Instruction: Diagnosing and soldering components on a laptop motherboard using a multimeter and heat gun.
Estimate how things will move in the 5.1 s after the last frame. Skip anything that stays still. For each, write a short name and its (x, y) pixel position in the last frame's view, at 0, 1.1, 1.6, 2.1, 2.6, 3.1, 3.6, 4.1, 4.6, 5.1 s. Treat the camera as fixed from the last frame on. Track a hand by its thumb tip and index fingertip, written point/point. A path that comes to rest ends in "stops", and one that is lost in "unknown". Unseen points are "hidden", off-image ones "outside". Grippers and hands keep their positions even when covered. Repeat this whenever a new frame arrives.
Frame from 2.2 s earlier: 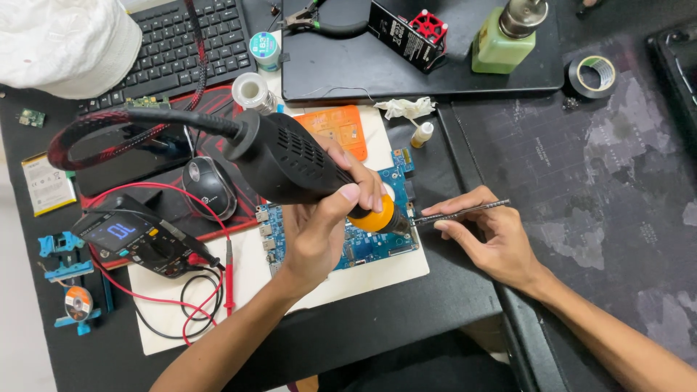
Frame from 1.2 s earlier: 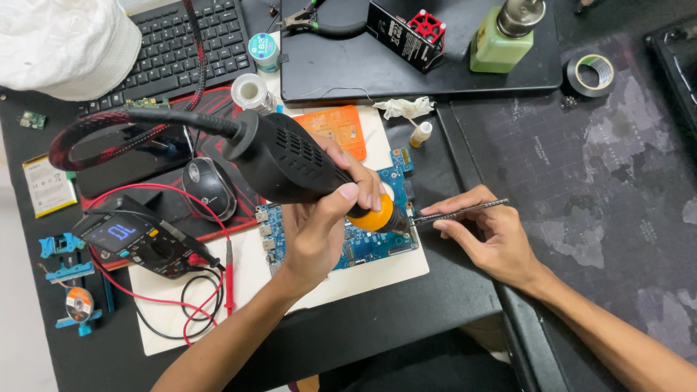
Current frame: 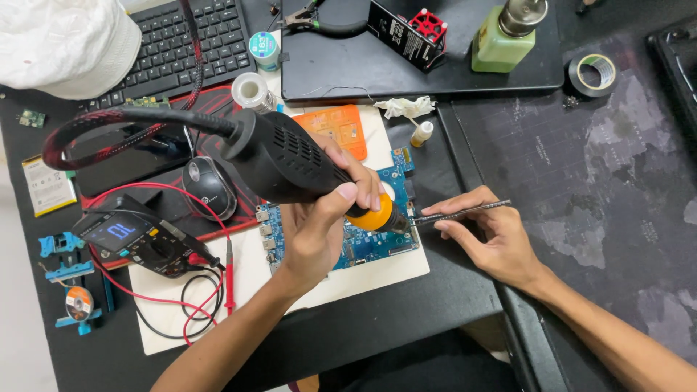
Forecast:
black and orange heat gun: (297, 167) (297, 168) (272, 178) (186, 157) (163, 133) (162, 129) (187, 128) (269, 148) (289, 158) (293, 161)
metal tweezers: (458, 212) (461, 209) (460, 120) (361, 109) (351, 113) (354, 108) (449, 154) (481, 158) (469, 195) (461, 207)
left hand: (349, 190)/(339, 161) (346, 191)/(339, 163) (322, 201)/(314, 169) (240, 169)/(233, 145) (214, 134)/(192, 108) (215, 132)/(193, 105) (236, 132)/(220, 112) (323, 158)/(309, 142) (343, 172)/(331, 149) (347, 176)/(335, 152)
right hand: (443, 225)/(445, 209) (446, 224)/(449, 206) (434, 136)/(444, 116) (351, 122)/(354, 110) (342, 124)/(343, 111) (344, 121)/(346, 110) (457, 152)/(447, 144) (484, 164)/(478, 154) (459, 206)/(463, 190) (447, 220)/(449, 203)

